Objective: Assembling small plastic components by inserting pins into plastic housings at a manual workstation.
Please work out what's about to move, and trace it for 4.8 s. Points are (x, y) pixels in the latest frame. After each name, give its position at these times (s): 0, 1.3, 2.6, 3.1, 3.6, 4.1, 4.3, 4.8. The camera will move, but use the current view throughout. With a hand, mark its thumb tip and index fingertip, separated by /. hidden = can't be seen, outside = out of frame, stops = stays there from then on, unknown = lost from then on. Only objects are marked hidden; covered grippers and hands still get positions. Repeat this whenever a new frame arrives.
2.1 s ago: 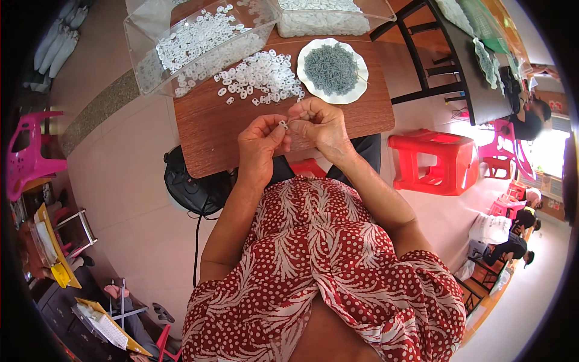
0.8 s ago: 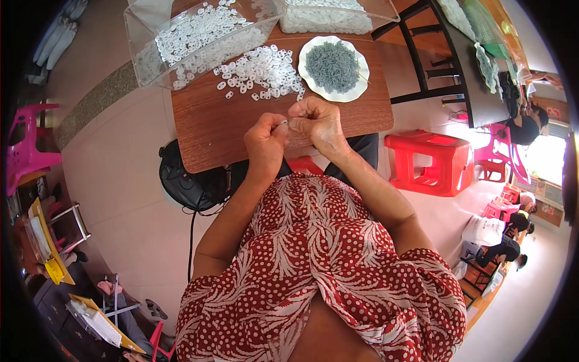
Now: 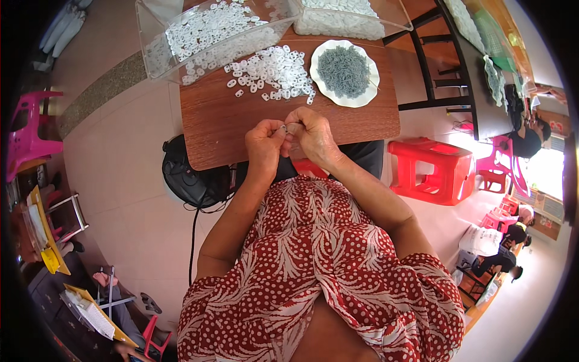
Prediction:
small white plastic housing: (284, 129) (262, 122) (259, 120) (258, 121) (258, 121) (270, 112) (277, 112) (284, 116)
white oval two-hole plastic cover: hidden hidden hidden hidden (277, 93) (287, 100) (290, 107) (296, 111)
left hand: (283, 127)/(287, 127) (261, 120)/(264, 119) (258, 120)/(260, 119) (257, 121)/(259, 119) (257, 120)/(259, 119) (268, 111)/(271, 111) (275, 111)/(278, 109) (283, 115)/(284, 113)
right hand: (290, 125)/(291, 127) (291, 97)/(290, 89) (284, 94)/(276, 87) (281, 98)/(272, 89) (280, 95)/(278, 87) (290, 100)/(285, 92) (294, 106)/(288, 98) (300, 109)/(295, 102)

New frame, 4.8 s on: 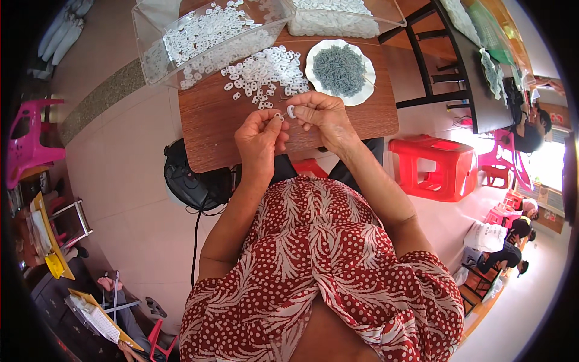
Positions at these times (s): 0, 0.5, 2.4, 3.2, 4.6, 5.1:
right hand: (295, 109)/(290, 102) (293, 107)/(289, 103) (295, 130)/(291, 115) (298, 121)/(295, 111) (299, 113)/(297, 106) (296, 116)/(294, 110)

